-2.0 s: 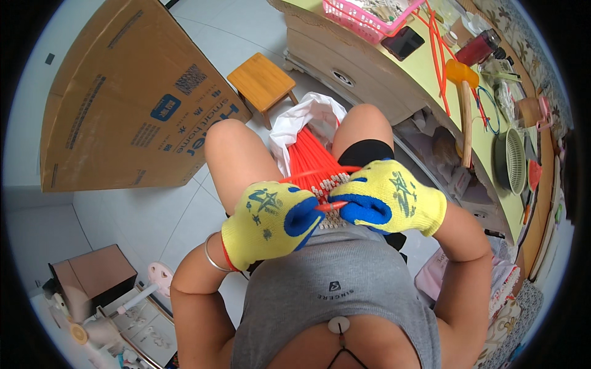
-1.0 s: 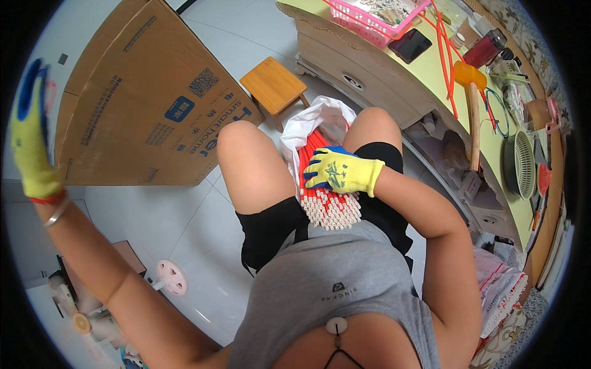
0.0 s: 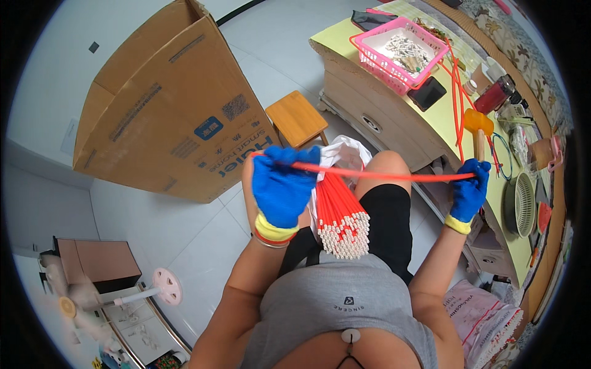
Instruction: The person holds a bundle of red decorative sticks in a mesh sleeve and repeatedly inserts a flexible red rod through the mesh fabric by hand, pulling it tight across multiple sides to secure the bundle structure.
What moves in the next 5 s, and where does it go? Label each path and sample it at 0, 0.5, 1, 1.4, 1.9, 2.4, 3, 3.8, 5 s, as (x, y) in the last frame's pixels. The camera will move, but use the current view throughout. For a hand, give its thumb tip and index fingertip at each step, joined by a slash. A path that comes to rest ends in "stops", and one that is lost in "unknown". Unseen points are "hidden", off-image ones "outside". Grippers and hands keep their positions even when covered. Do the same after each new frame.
red flexible plastic rod: (371, 175) (350, 203) (351, 202) (347, 199) (318, 183) (105, 40) hidden hidden hidden
red flexible plastic rod: hidden hidden hidden hidden hidden hidden hidden (371, 171) (354, 209)
left hand: (263, 154)/(278, 160) (322, 254)/(327, 243) (334, 250)/(331, 242) (332, 250)/(334, 239) (309, 239)/(318, 227) (85, 72)/(88, 49) (288, 188)/(290, 179) (274, 160)/(291, 140) (330, 251)/(325, 247)
right hand: (485, 169)/(488, 164) (377, 251)/(373, 237) (366, 248)/(366, 239) (369, 248)/(357, 237) (353, 236)/(339, 210) (339, 220)/(325, 216) (330, 219)/(322, 210) (473, 171)/(474, 159) (371, 252)/(364, 237)

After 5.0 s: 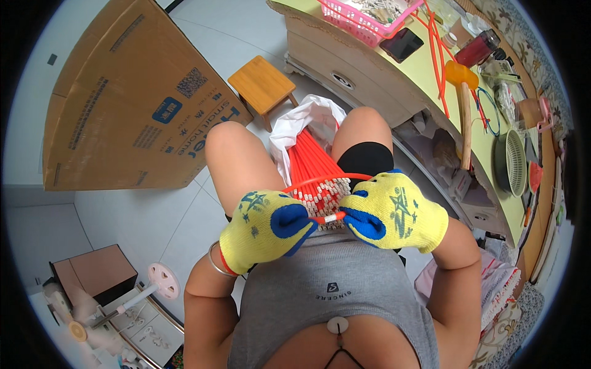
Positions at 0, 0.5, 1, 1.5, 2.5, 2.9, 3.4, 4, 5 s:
red flexible plastic rod: (329, 176) (326, 174) (312, 184) (333, 172) hidden hidden hidden hidden hidden
red flexible plastic rod: hidden hidden hidden hidden hidden hidden hidden (362, 145) (326, 189)
left hand: (308, 227)/(300, 223) (307, 225)/(307, 218) (267, 152)/(307, 160) (292, 164)/(299, 138) (254, 147)/(258, 132) (279, 168)/(284, 156) (274, 174)/(280, 163) (270, 145)/(276, 117) (308, 226)/(308, 216)
right hand: (354, 223)/(344, 208) (348, 220)/(343, 209) (349, 187)/(348, 181) (377, 146)/(367, 168) (335, 180)/(315, 168) (333, 154)/(318, 145) (320, 157)/(308, 139) (478, 133)/(481, 125) (360, 214)/(355, 201)

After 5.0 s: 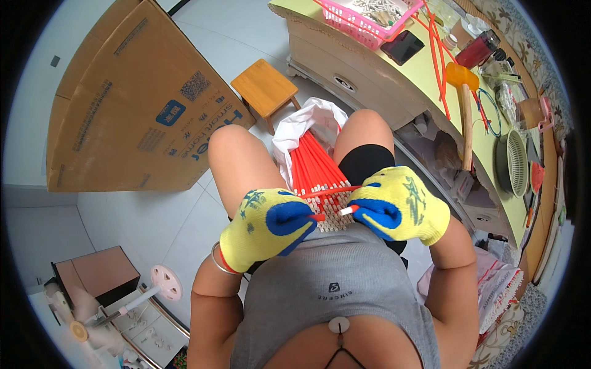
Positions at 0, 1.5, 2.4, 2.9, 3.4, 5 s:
red flexible plastic rod: hidden hidden (350, 182) (327, 192) (322, 193) hidden
right hand: (362, 216)/(356, 202) (353, 165)/(342, 155) (458, 125)/(453, 117) (349, 218)/(340, 203) (342, 212)/(330, 202) (502, 138)/(501, 121)

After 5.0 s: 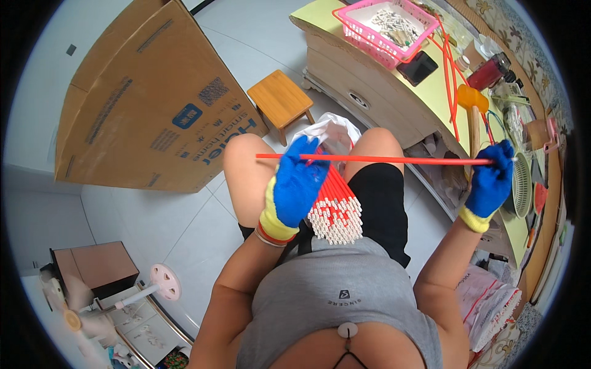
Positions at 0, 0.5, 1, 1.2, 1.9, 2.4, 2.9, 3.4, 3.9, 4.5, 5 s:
red flexible plastic rod: (383, 160) (348, 185) (345, 190) (341, 188) (333, 213) (64, 44) hidden hidden hidden hidden hidden
red flexible plastic rod: hidden hidden hidden hidden hidden hidden (381, 140) (389, 155) (360, 167) (349, 197) (349, 197)
left hand: (291, 162)/(308, 141) (214, 153)/(233, 159) (316, 242)/(328, 233) (319, 244)/(329, 234) (314, 229)/(326, 216) (53, 59)/(53, 50) (305, 202)/(312, 194) (296, 164)/(318, 158) (251, 143)/(268, 138) (328, 236)/(331, 226) (331, 235)/(330, 226)
right hand: (509, 163)/(509, 147) (469, 141)/(468, 135) (363, 237)/(358, 229) (360, 237)/(357, 225) (345, 224)/(345, 210) (348, 199)/(328, 190) (424, 142)/(414, 121) (502, 176)/(503, 163) (476, 161)/(476, 154) (367, 229)/(362, 220) (368, 232)/(363, 220)

